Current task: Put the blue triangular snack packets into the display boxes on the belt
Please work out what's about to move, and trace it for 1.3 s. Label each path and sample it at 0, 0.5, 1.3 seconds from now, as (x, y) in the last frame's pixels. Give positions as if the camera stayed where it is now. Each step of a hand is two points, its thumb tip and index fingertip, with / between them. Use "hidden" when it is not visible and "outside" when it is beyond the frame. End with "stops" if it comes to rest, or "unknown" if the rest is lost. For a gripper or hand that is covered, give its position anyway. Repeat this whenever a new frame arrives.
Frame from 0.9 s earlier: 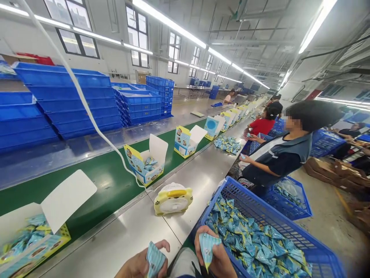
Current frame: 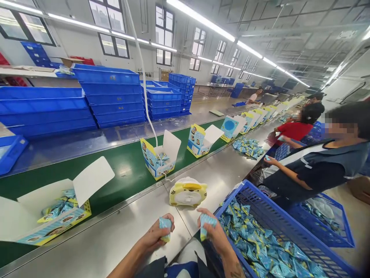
blue triangular snack packet: (165, 228) (173, 235) (167, 247)
blue triangular snack packet: (206, 225) (202, 229) (179, 230)
left hand: (165, 234)/(170, 228) (177, 241)/(179, 234) (170, 234)/(174, 236)
right hand: (210, 235)/(197, 221) (205, 234)/(193, 223) (178, 227)/(175, 219)

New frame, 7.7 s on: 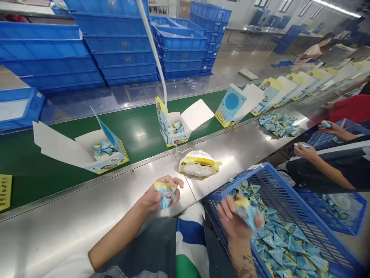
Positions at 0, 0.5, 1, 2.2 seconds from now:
blue triangular snack packet: (165, 194) (160, 199) (153, 189) (172, 189)
blue triangular snack packet: (247, 213) (239, 204) (226, 195) (200, 189)
left hand: (167, 197)/(177, 188) (167, 196)/(176, 188) (161, 181)/(168, 178) (175, 193)/(181, 187)
right hand: (251, 212)/(232, 200) (242, 196)/(223, 183) (226, 191)/(215, 179) (198, 195)/(195, 186)

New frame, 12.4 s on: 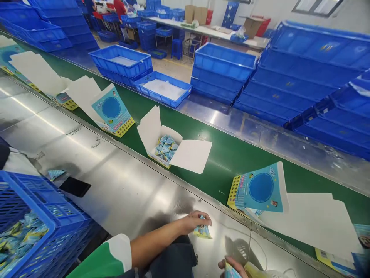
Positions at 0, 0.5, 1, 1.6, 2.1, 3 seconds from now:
blue triangular snack packet: (202, 229) (196, 214) (200, 223) (200, 223) (200, 223) (184, 237)
blue triangular snack packet: hidden (205, 253) (213, 240) (211, 244) (214, 244) (203, 257)
left hand: (212, 226)/(210, 227) (206, 212)/(202, 213) (210, 222)/(205, 224) (210, 219)/(205, 223) (208, 219)/(205, 222) (189, 226)/(187, 230)

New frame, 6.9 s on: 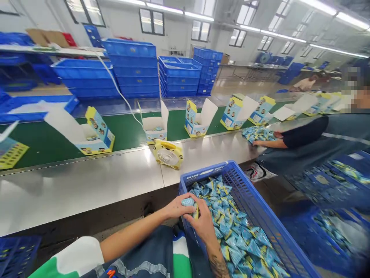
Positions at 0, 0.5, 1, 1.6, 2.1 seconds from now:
blue triangular snack packet: (187, 202) (155, 200) (105, 186) (137, 179) (117, 171)
blue triangular snack packet: (196, 211) (209, 200) (229, 183) (222, 180) (161, 172)
left hand: (195, 210)/(196, 201) (162, 198)/(162, 197) (106, 186)/(126, 176) (132, 183)/(144, 174) (118, 170)/(131, 168)

